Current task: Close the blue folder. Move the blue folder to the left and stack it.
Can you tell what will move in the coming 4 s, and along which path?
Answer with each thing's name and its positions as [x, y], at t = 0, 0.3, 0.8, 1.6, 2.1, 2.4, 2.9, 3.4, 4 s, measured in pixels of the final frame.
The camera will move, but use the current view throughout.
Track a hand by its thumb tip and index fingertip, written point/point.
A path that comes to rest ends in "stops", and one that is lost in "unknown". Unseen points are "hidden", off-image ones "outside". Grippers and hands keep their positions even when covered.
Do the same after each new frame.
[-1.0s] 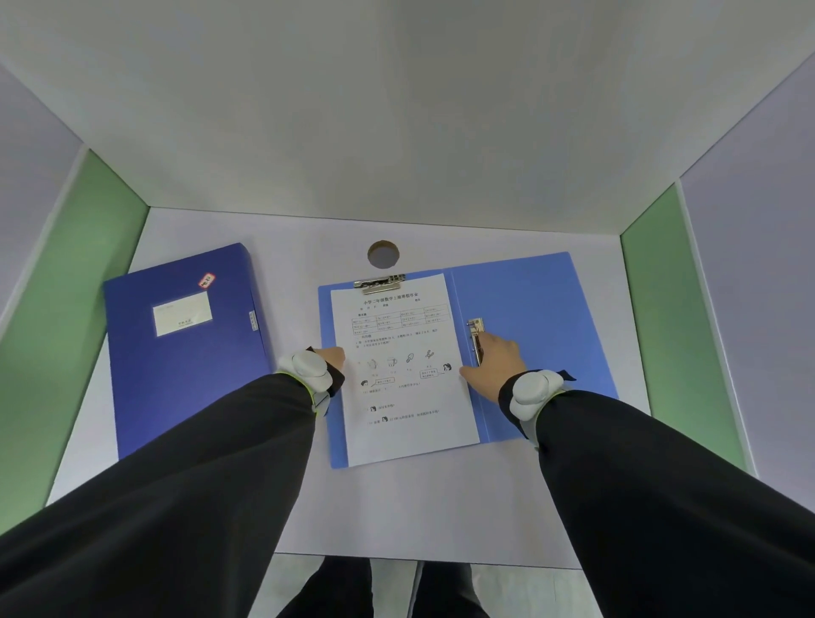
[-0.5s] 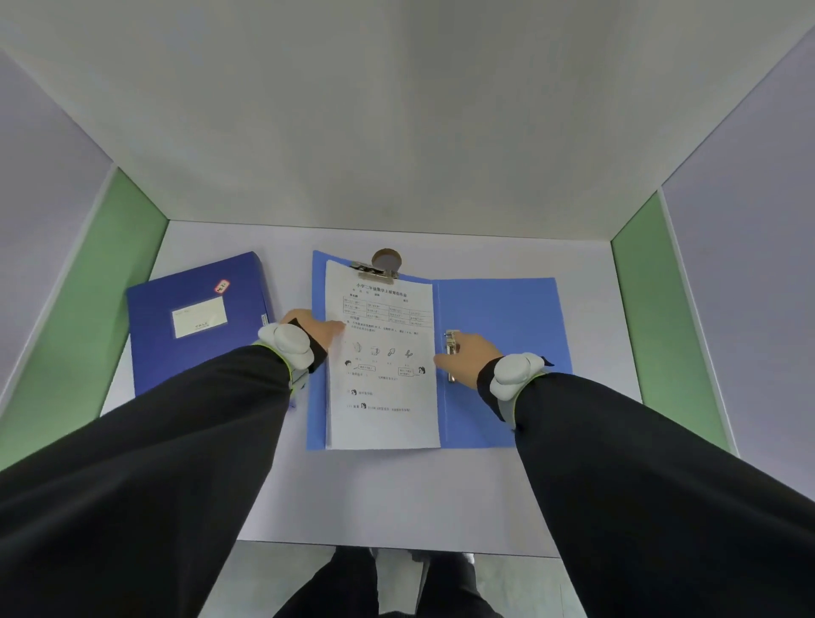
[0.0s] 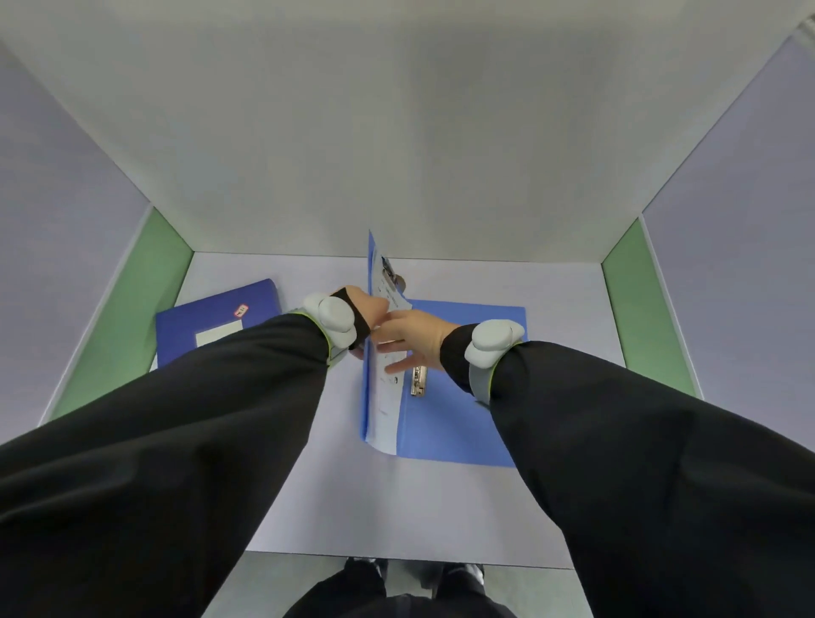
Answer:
light blue folder: [418, 376] [454, 381] [467, 373] [456, 374] [398, 348] [330, 346] [243, 356] [226, 360] [229, 367]
left hand: [379, 321]/[377, 325] [453, 281]/[430, 339] [418, 366]/[408, 371] [427, 351]/[414, 370] [356, 330]/[352, 343] [281, 334]/[276, 350] [194, 358]/[189, 370] [179, 368]/[169, 380] [179, 378]/[175, 386]
right hand: [371, 338]/[369, 330] [439, 344]/[423, 338] [508, 380]/[505, 372] [515, 399]/[514, 398] [460, 374]/[461, 380] [392, 358]/[402, 361] [309, 359]/[313, 347] [292, 362]/[291, 366] [290, 366]/[285, 369]

